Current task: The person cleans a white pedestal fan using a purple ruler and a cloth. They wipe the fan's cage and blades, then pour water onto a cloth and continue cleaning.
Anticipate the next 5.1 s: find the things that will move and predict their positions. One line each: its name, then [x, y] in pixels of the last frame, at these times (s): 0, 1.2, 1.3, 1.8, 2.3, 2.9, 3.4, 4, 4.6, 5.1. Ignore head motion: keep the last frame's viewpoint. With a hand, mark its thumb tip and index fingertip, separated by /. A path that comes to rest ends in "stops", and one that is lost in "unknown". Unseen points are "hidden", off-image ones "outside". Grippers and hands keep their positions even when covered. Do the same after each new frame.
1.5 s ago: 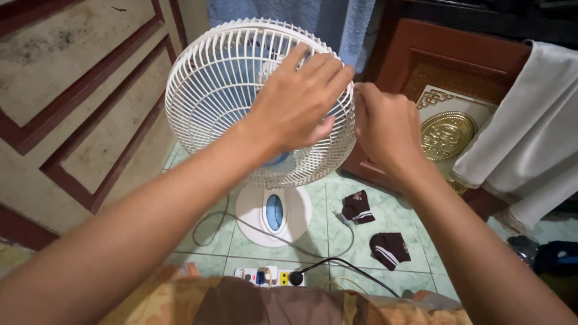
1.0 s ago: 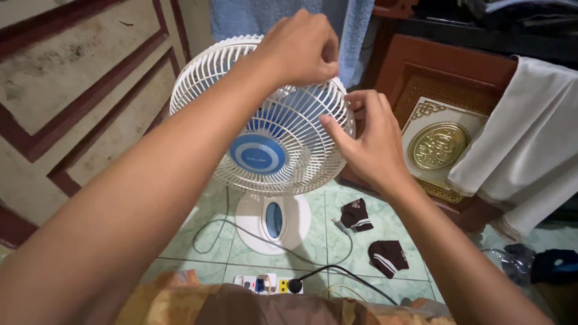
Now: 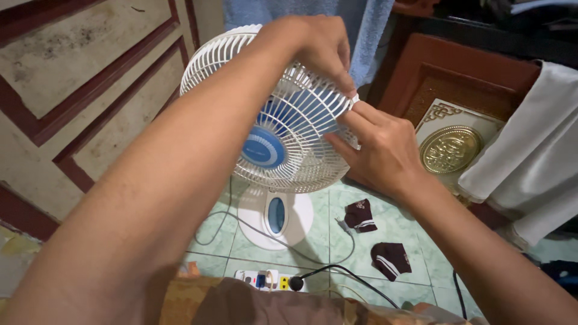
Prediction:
left hand: [345, 95]/[335, 75] [359, 93]/[338, 79] [357, 93]/[338, 84] [359, 97]/[342, 81] [398, 52]/[380, 64] unknown
right hand: [328, 137]/[338, 121] [326, 128]/[348, 114] [326, 131]/[349, 116] [330, 131]/[344, 127] [406, 156]/[405, 163] unknown

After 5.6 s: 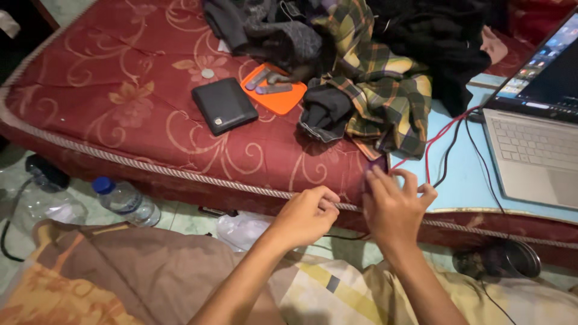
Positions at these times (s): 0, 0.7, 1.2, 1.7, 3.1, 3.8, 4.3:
translucent purple ruler: [375, 173] [217, 180] outside hidden hidden hidden hidden
left hand: [335, 208]/[334, 199] [104, 249]/[139, 239] unknown
right hand: [368, 194]/[369, 173] [232, 203]/[243, 215] unknown

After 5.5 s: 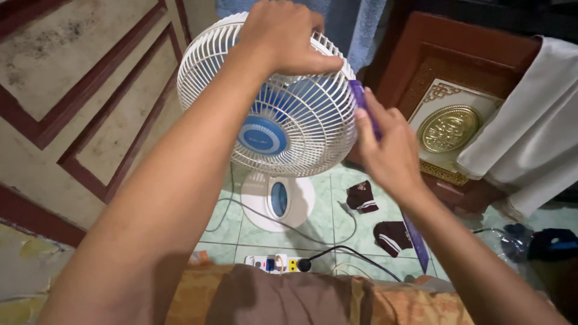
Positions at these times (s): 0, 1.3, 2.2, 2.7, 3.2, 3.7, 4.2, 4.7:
white pedestal fan: [269, 128] [268, 133] [265, 134] [264, 132] [258, 136] [246, 133] [245, 141] [259, 152]
translucent purple ruler: [393, 181] [422, 132] [375, 166] [376, 151] [411, 141] [387, 112] [332, 58] [317, 70]
left hand: [331, 65]/[313, 33] [333, 77]/[307, 48] [329, 73]/[302, 45] [330, 75]/[305, 41] [316, 88]/[316, 21] [237, 68]/[175, 21] [215, 117]/[194, 57] [243, 123]/[205, 62]
right hand: [358, 111]/[368, 88] [372, 93]/[377, 120] [345, 120]/[352, 89] [355, 106]/[357, 91] [363, 92]/[369, 131] [321, 92]/[321, 65] [231, 104]/[228, 67] [234, 118]/[222, 74]

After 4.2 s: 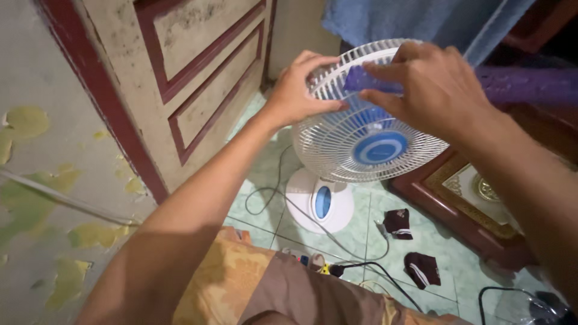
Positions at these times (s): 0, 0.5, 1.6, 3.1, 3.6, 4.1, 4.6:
white pedestal fan: [366, 135] [369, 148] [373, 145] [373, 144] [364, 143] [371, 142] [373, 142]
translucent purple ruler: [474, 84] [463, 91] [448, 81] [444, 69] [425, 80] [429, 68] [440, 72]
left hand: [345, 110]/[339, 60] [358, 121]/[343, 64] [373, 126]/[345, 57] [374, 131]/[340, 59] [374, 131]/[339, 61] [376, 139]/[338, 67] [379, 137]/[342, 63]
right hand: [367, 103]/[371, 74] [369, 114]/[370, 78] [373, 115]/[369, 82] [376, 112]/[369, 84] [361, 118]/[359, 83] [372, 110]/[371, 90] [372, 120]/[369, 84]

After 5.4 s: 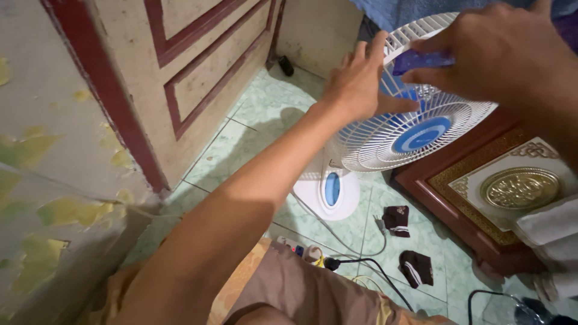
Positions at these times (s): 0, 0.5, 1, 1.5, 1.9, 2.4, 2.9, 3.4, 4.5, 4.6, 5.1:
white pedestal fan: [406, 120] [409, 120] [392, 107] [394, 113] [401, 105] [407, 95] [418, 90] [420, 91] [411, 86] [413, 84] [407, 80]
translucent purple ruler: [497, 47] [508, 55] [521, 64] [507, 92] [486, 106] [478, 111] [461, 107] [467, 112] [474, 115] [476, 113] [467, 105]
left hand: [419, 116]/[379, 28] [417, 133]/[379, 45] [368, 58]/[363, 24] [358, 144]/[329, 68] [359, 156]/[333, 82] [356, 159]/[333, 102] [370, 160]/[342, 108] [370, 158]/[342, 105] [369, 155]/[344, 111] [371, 155]/[340, 113] [372, 135]/[334, 107]
right hand: [415, 85]/[425, 50] [412, 75]/[429, 63] [423, 78]/[431, 48] [386, 101]/[420, 73] [372, 132]/[398, 94] [382, 149]/[377, 104] [380, 148]/[377, 123] [386, 161]/[382, 129] [387, 138]/[373, 112] [390, 139]/[367, 112] [380, 139]/[366, 110]

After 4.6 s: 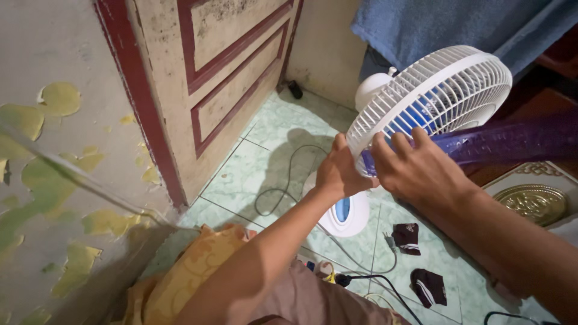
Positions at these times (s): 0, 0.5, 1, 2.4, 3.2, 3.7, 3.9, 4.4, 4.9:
translucent purple ruler: [474, 146] [466, 139] [460, 142] [459, 148] [461, 158] [446, 139] [447, 144] [462, 181] [457, 129]
left hand: [379, 181]/[349, 142] [380, 163]/[343, 137] [373, 161]/[342, 141] [387, 185]/[342, 116] [377, 176]/[346, 133] [377, 175]/[345, 133] [377, 179]/[352, 131] [377, 176]/[346, 120] [378, 183]/[351, 136]
right hand: [396, 168]/[374, 143] [387, 168]/[374, 141] [389, 163]/[377, 142] [397, 178]/[379, 146] [412, 183]/[386, 166] [397, 174]/[380, 157] [394, 181]/[385, 161] [405, 187]/[383, 164] [383, 166]/[378, 160]

